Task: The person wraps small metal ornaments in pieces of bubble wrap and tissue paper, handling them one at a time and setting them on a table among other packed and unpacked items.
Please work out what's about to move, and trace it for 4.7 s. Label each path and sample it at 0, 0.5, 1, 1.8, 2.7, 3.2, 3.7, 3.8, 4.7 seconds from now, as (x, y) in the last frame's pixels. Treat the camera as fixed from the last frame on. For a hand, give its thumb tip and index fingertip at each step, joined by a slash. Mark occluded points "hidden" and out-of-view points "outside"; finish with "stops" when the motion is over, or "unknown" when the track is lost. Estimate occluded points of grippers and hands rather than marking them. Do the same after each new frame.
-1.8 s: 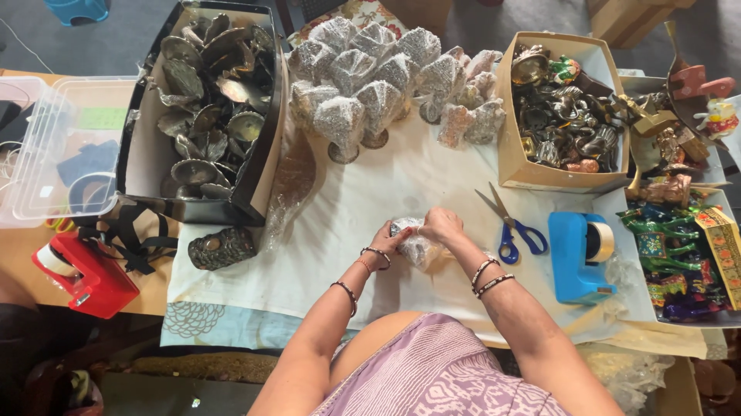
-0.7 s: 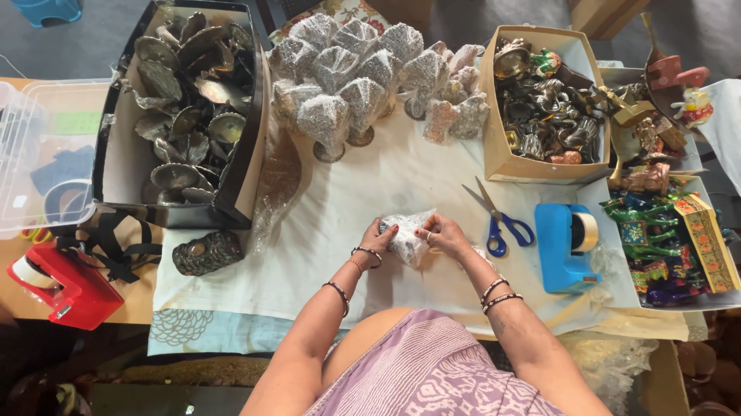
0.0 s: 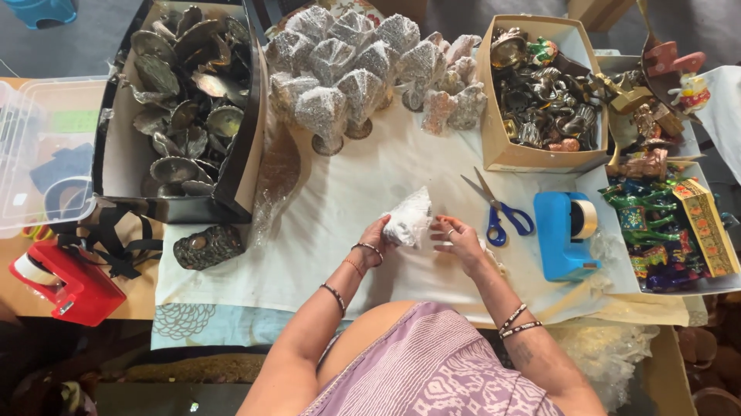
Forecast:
small bubble-wrapped ornament: (409, 220) (419, 203) (417, 207) (398, 207) (401, 108) (405, 115) (399, 141) (400, 164) (411, 223)
left hand: (389, 215)/(395, 217) (400, 200)/(398, 196) (401, 210)/(397, 187) (408, 214)/(392, 205) (415, 121)/(394, 111) (420, 113)/(398, 110) (407, 153)/(394, 139) (408, 181)/(393, 164) (404, 217)/(397, 188)
right hand: (443, 221)/(436, 219) (432, 218)/(440, 199) (431, 206)/(436, 187) (402, 223)/(413, 205) (436, 228)/(445, 212) (435, 228)/(444, 212) (435, 227)/(444, 211) (436, 229)/(444, 212) (422, 211)/(423, 211)

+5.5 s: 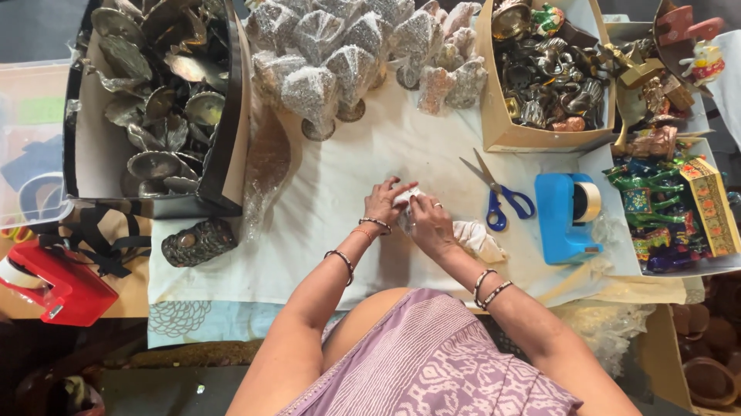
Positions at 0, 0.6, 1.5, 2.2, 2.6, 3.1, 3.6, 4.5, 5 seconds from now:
right hand: (413, 214)/(413, 197) (416, 219)/(414, 207) (598, 222)/(597, 228) (597, 255)/(595, 260) (585, 272)/(584, 272) (414, 190)/(419, 196) (413, 195)/(422, 199) (420, 204)/(434, 199) (428, 207)/(440, 206)

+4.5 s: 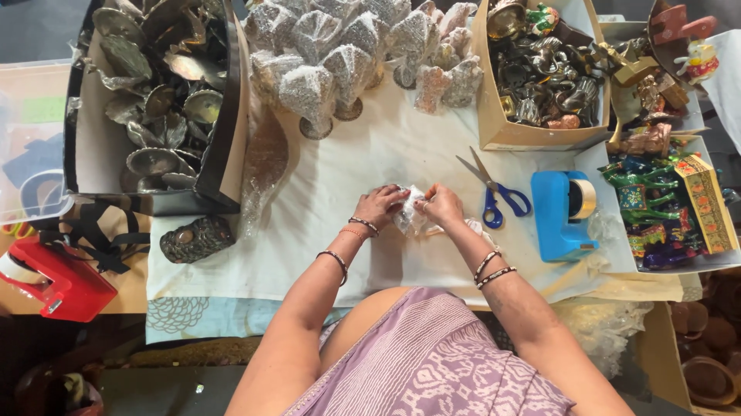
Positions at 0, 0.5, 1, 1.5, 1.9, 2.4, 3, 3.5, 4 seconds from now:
small bubble-wrapped ornament: (412, 210) (412, 207) (408, 200) (408, 202) (387, 199) (343, 201) (386, 124) (413, 89) (415, 92)
left hand: (400, 208)/(407, 194) (400, 204)/(407, 191) (419, 214)/(404, 183) (411, 215)/(410, 186) (392, 212)/(382, 185) (350, 199)/(329, 188) (398, 131)/(372, 124) (422, 97)/(401, 88) (425, 116)/(396, 93)
right hand: (413, 205)/(428, 201) (422, 208)/(434, 208) (442, 209)/(441, 214) (445, 213)/(443, 217) (446, 214)/(444, 217) (447, 216)/(446, 219) (429, 221)/(436, 203) stops

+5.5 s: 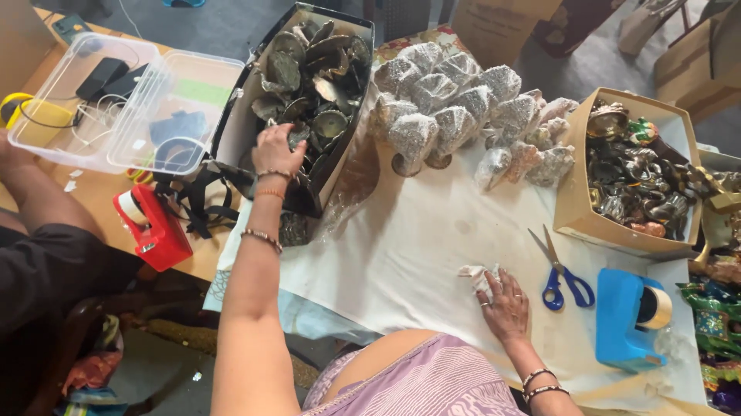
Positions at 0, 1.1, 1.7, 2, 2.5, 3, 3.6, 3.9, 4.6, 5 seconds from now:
crumpled white cloth: (479, 278) (479, 278) (479, 278) (479, 278) (480, 276) (478, 275) (446, 246) (450, 247) (459, 252) (453, 266)
metal oil lamp with scalloped dish: (323, 94) (325, 91) (290, 91) (405, 179) (435, 243) (439, 240) (454, 257) stops
left hand: (305, 137)/(297, 124) (318, 109)/(317, 109) (257, 99)/(261, 91) (387, 168)/(389, 167) (405, 232)/(410, 229) (424, 233)/(426, 224) (432, 262)/(434, 251) stops
right hand: (480, 292)/(488, 270) (476, 294)/(486, 271) (476, 293)/(487, 271) (476, 292)/(487, 271) (476, 290)/(487, 268) (480, 287)/(488, 268) (455, 285)/(455, 262) (457, 280)/(454, 274) (466, 279)/(461, 270) (461, 281)/(449, 273)

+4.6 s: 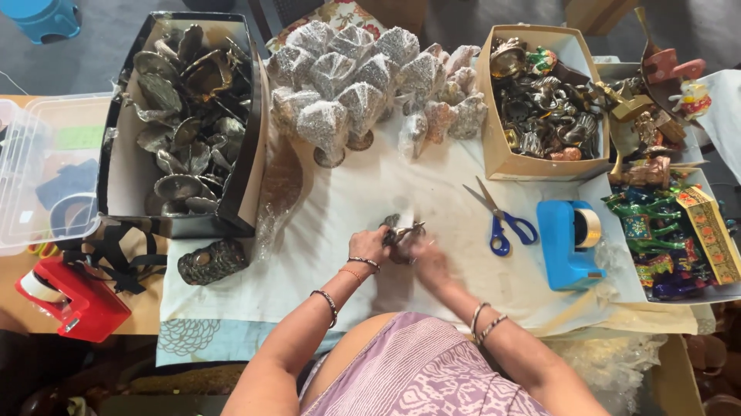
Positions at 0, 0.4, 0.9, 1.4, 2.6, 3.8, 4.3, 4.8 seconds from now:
crumpled white cloth: (406, 226) (404, 241) (393, 222) (410, 238) (398, 228) (411, 237) stops
metal oil lamp with scalloped dish: (402, 237) (403, 235) (408, 254) (407, 253) (411, 263) (410, 255) stops
left hand: (390, 247)/(386, 234) (386, 245)/(387, 232) (394, 270)/(394, 251) (396, 254)/(393, 240) (396, 268)/(399, 249) (401, 258)/(399, 244) stops
right hand: (420, 250)/(413, 243) (415, 254)/(403, 250) (408, 223)/(408, 216) (428, 259)/(425, 250) (406, 232)/(405, 223) (421, 258)/(424, 251) (415, 265)/(412, 256) (417, 266)/(412, 261)

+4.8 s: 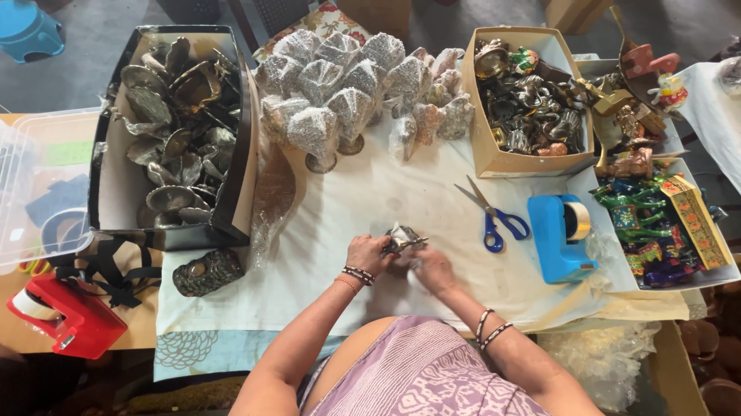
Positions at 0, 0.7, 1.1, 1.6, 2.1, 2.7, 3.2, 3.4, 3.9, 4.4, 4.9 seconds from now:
crumpled white cloth: (403, 239) (408, 233) (430, 240) (406, 239) (407, 253) (431, 236) (386, 231) (386, 231) (403, 263) (407, 263) (411, 264)
right hand: (410, 265)/(405, 260) (414, 254)/(413, 250) (439, 245)/(443, 235) (422, 253)/(418, 245) (414, 273)/(410, 261) (443, 242)/(444, 238) (395, 234)/(398, 235) (395, 228)/(397, 233) (420, 276)/(410, 267) (412, 274)/(403, 270) (431, 271)/(419, 266)

